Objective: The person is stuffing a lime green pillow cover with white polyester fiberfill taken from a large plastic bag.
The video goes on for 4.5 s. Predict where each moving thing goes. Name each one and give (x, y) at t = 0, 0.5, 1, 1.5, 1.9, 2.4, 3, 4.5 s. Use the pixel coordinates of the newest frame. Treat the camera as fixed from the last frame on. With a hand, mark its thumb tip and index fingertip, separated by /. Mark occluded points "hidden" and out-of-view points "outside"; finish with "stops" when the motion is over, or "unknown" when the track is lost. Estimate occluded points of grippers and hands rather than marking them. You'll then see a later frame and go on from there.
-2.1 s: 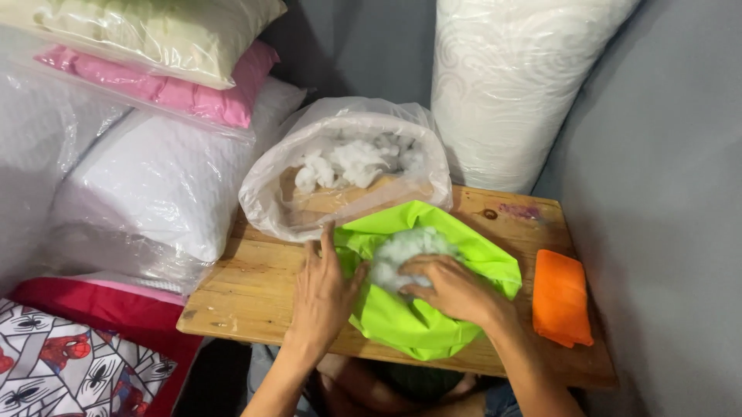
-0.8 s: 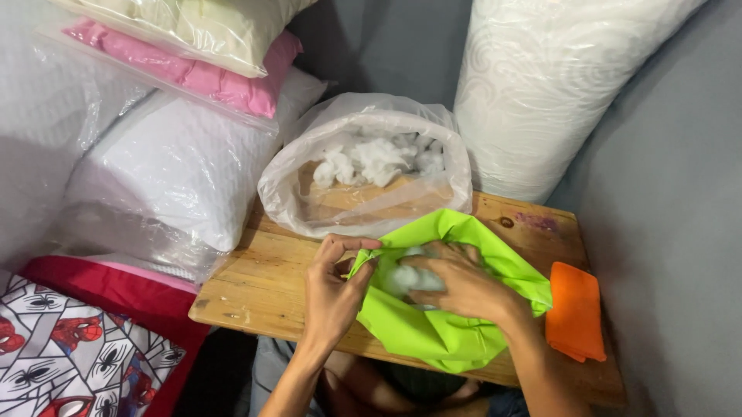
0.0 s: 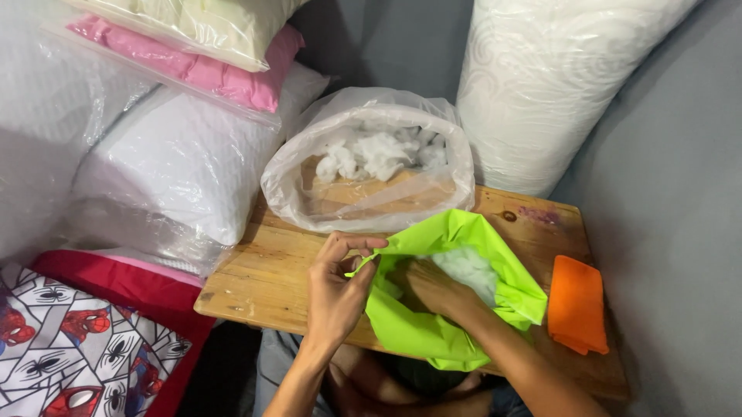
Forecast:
lime green pillow cover: (450, 292) (453, 294) (453, 297) (453, 298) (449, 299) (442, 299) (433, 301) (425, 285)
large wad of white fiberfill: (461, 276) (427, 288) (416, 284) (460, 278) (463, 281) (442, 287) (445, 284) (439, 269)
left hand: (365, 264)/(385, 246) (380, 261)/(395, 247) (370, 275)/(389, 261) (380, 271)/(400, 253) (375, 272)/(387, 266) (363, 266)/(371, 259) (496, 321)/(496, 302) (348, 168)/(359, 162)
right hand: (410, 288)/(404, 291) (436, 323)/(418, 262) (438, 285)/(433, 292) (447, 308)/(431, 315) (405, 298)/(402, 299) (477, 300)/(499, 305) (522, 319)/(522, 274) (467, 295)/(470, 270)

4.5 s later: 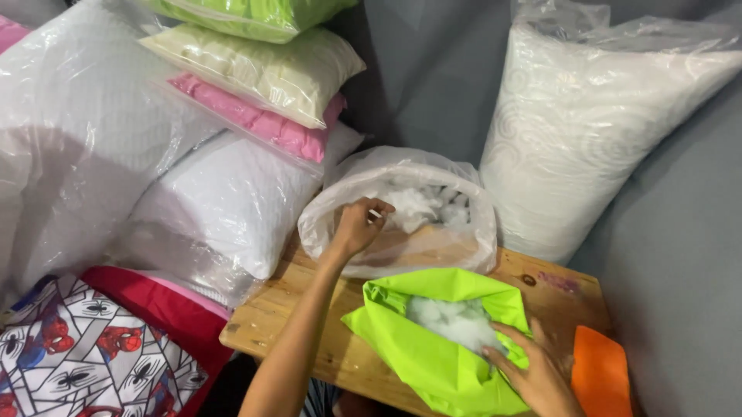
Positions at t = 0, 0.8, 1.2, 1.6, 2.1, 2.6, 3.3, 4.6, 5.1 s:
lime green pillow cover: (443, 338) (443, 332) (443, 332) (443, 332) (443, 332) (443, 332) (443, 332) (459, 339) (450, 335)
large wad of white fiberfill: (457, 323) (457, 323) (457, 323) (457, 323) (457, 323) (457, 323) (457, 323) (459, 317) (442, 317)
small white fiberfill tuft: hidden hidden (399, 206) (410, 214) (421, 259) (526, 292) (499, 302) hidden hidden
left hand: (381, 217)/(392, 212) (385, 226)/(382, 228) (390, 222)/(389, 214) (401, 227)/(403, 220) (414, 258)/(421, 254) (434, 296)/(441, 290) (445, 307)/(460, 314) (404, 294)/(402, 301) (359, 213)/(362, 227)
right hand: (487, 352)/(491, 327) (404, 206)/(403, 195) (411, 203)/(413, 199) (414, 224)/(419, 213) (433, 268)/(431, 263) (531, 300)/(538, 292) (506, 316)/(509, 308) (422, 353)/(406, 317) (428, 310)/(427, 294)

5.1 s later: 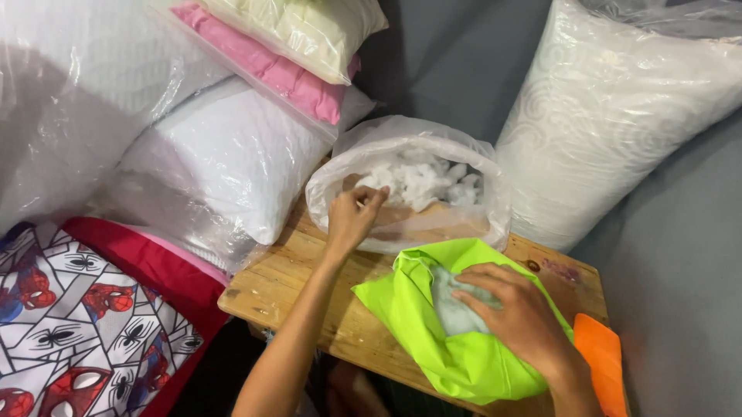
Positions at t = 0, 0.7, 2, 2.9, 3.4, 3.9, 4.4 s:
small white fiberfill tuft: hidden hidden (393, 188) (405, 189) (417, 195) (447, 190) (448, 227)
left hand: (387, 188)/(385, 204) (378, 188)/(377, 177) (401, 202)/(400, 178) (408, 189)/(407, 192) (410, 200)/(408, 199) (398, 186)/(399, 179) (419, 185)/(419, 173)
right hand: (457, 297)/(456, 280) (439, 199)/(433, 193) (399, 183)/(402, 176) (405, 201)/(410, 183) (425, 194)/(425, 186) (451, 185)/(454, 179) (451, 224)/(452, 217)

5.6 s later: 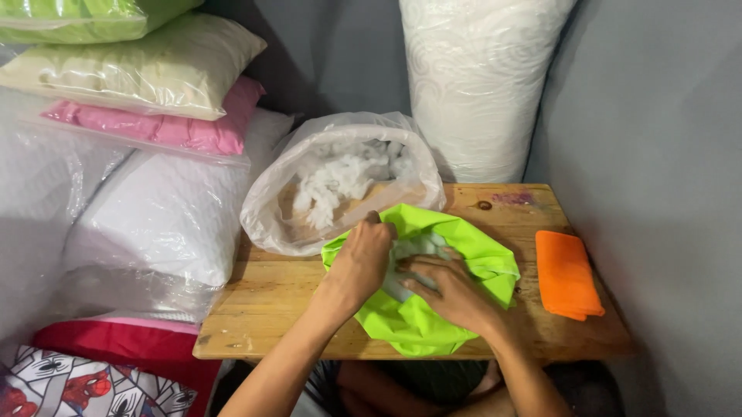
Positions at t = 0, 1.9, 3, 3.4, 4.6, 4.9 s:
fluffy white fiberfill clump: hidden (345, 197) (412, 238) (420, 237) (398, 229) (406, 253)
left hand: (378, 251)/(389, 247) (336, 199)/(346, 184) (420, 248)/(420, 237) (415, 232)/(412, 240) (392, 246)/(395, 254) (415, 257)/(413, 257)
right hand: (404, 278)/(400, 275) (441, 261)/(464, 235) (430, 257)/(443, 247) (424, 257)/(440, 251) (423, 251)/(419, 234) (414, 264)/(411, 248)

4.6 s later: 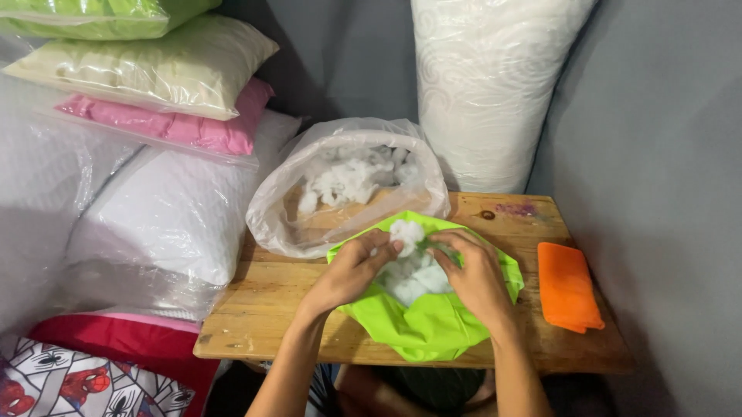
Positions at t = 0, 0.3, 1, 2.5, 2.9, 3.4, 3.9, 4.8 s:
large wad of white fiberfill: (414, 277) (414, 277) (414, 277) (414, 277) (417, 278) (434, 271) (434, 271) (431, 265)
fluffy white fiberfill clump: (407, 235) (415, 258) (485, 267) (434, 248) hidden hidden hidden hidden
left hand: (400, 252)/(403, 260) (423, 263)/(421, 263) (390, 247)/(391, 244) (423, 232)/(409, 230) (416, 252)/(414, 239) (420, 253)/(420, 249) (438, 245)/(438, 245) (427, 268)/(430, 265)
right hand: (431, 258)/(427, 241) (422, 270)/(420, 254) (489, 268)/(496, 254) (441, 258)/(441, 251) (432, 265)/(421, 251) (457, 248)/(455, 233) (448, 258)/(452, 250) (442, 254)/(432, 251)

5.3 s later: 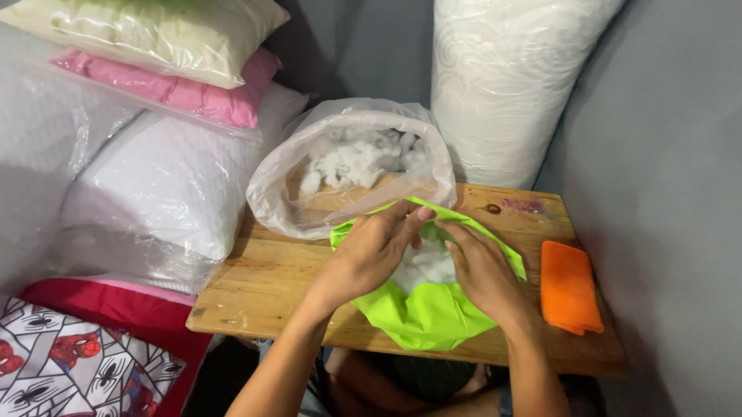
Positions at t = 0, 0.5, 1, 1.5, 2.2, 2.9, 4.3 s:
large wad of white fiberfill: (423, 263) (423, 263) (423, 263) (423, 263) (423, 263) (434, 251) (438, 245)
left hand: (424, 211)/(431, 222) (454, 233)/(442, 216) (432, 236)/(428, 229) (458, 263)/(454, 223) (467, 269)/(469, 223) (433, 260)/(437, 243) (357, 262)/(348, 230)
right hand: (453, 241)/(437, 224) (423, 242)/(424, 234) (461, 246)/(468, 241) (452, 249)/(459, 250) (470, 257)/(478, 254) (460, 251)/(457, 238) (407, 286)/(394, 287)

